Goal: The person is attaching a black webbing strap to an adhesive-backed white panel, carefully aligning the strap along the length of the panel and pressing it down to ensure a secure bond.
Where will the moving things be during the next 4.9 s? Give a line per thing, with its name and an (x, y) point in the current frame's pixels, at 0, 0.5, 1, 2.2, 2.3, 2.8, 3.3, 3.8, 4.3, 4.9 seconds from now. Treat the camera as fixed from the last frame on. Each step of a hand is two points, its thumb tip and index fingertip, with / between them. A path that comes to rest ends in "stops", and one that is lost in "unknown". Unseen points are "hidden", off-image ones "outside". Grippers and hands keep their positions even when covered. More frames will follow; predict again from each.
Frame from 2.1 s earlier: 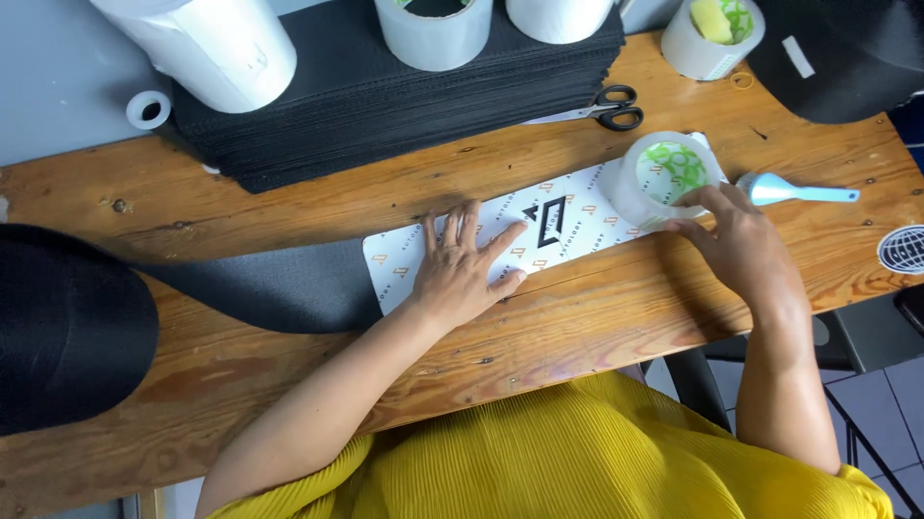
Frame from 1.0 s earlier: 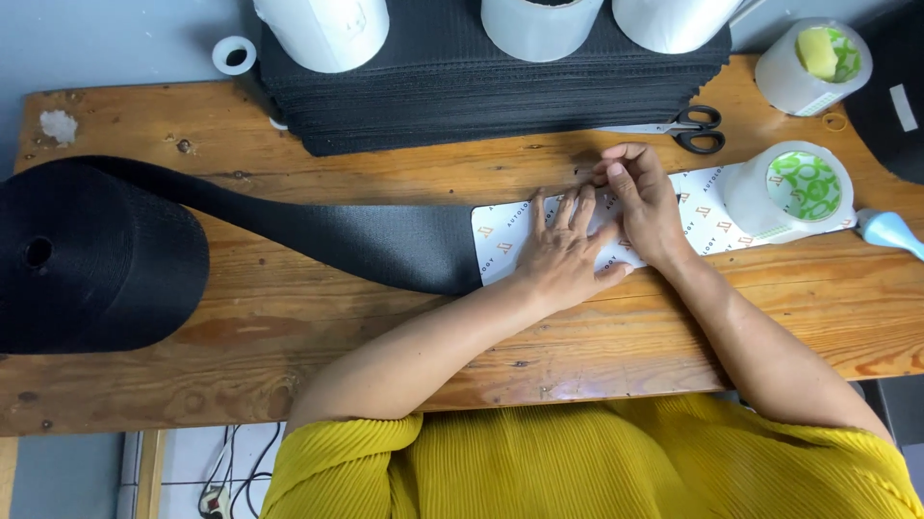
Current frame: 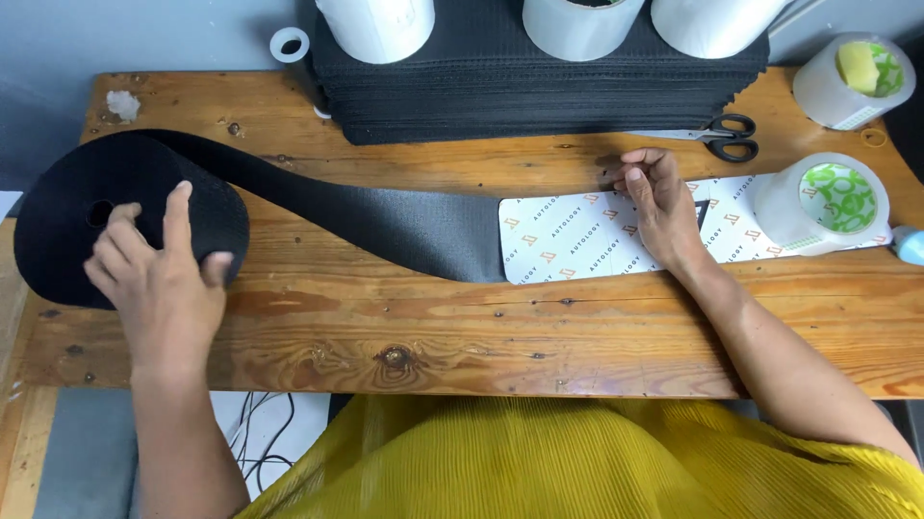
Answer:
roll of black webbing strap: (130, 219) (142, 209) (122, 228) (135, 244) stops
left hand: (220, 259)/(182, 192) (200, 263)/(151, 209) (143, 250)/(125, 209) (529, 300)/(505, 200) (531, 295)/(504, 198) (519, 292)/(508, 204) (518, 290)/(511, 208) (517, 289)/(509, 202) (523, 293)/(509, 200) (526, 289)/(507, 202)
right hand: (634, 170)/(629, 159) (628, 172)/(625, 161) (626, 173)/(625, 164) (620, 179)/(620, 163) (620, 179)/(619, 163) (618, 179)/(617, 163) (619, 179)/(618, 164) (620, 180)/(618, 165) (609, 178)/(610, 163) (615, 183)/(613, 168)

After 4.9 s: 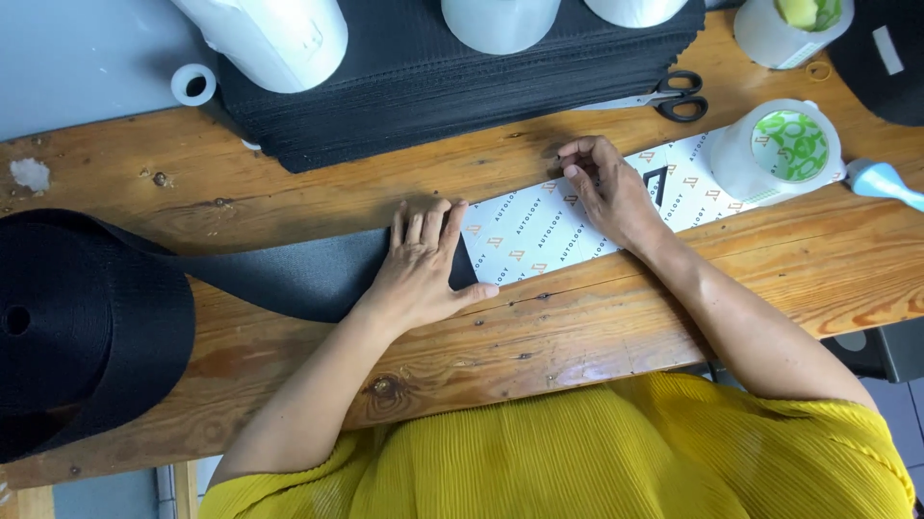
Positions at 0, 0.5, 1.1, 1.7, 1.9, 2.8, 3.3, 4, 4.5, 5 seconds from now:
left hand: (496, 292)/(461, 205) (461, 239)/(449, 203) (456, 220)/(461, 202) (456, 214)/(465, 205) (455, 212)/(464, 203) (456, 215)/(461, 209) (455, 218)/(474, 216) (456, 215)/(473, 216) (461, 225)/(474, 215) (461, 227)/(474, 213)

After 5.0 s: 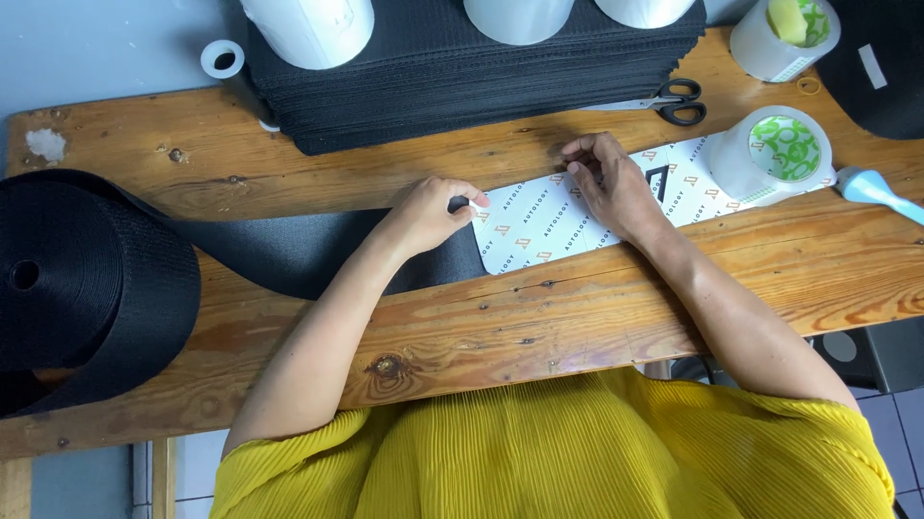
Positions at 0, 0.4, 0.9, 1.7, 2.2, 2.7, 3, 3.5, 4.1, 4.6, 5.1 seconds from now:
left hand: (471, 213)/(484, 202) (480, 221)/(494, 204) (480, 221)/(496, 205) (474, 244)/(474, 220) (488, 236)/(462, 189) (484, 210)/(465, 190) (482, 200)/(468, 197) (475, 218)/(480, 199) (478, 219)/(487, 188) stops

